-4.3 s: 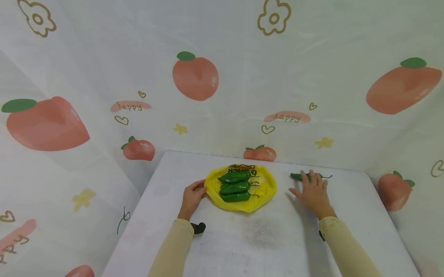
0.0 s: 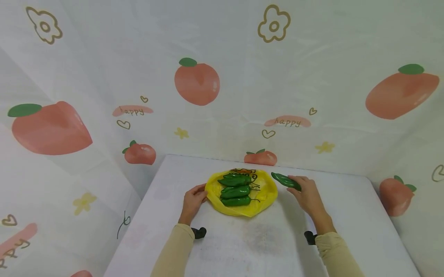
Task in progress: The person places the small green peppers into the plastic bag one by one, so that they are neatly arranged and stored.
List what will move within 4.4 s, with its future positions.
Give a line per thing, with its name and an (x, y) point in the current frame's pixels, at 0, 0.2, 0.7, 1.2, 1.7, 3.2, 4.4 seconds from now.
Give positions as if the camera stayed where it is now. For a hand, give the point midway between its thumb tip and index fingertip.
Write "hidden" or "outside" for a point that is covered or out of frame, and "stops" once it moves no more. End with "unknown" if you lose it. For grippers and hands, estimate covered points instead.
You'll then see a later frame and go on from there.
small green pepper: (287, 182) (283, 181) (272, 182) (261, 186) (250, 186) (233, 184) (232, 184)
right hand: (288, 184) (285, 184) (274, 185) (261, 188) (251, 188) (237, 186) (233, 184)

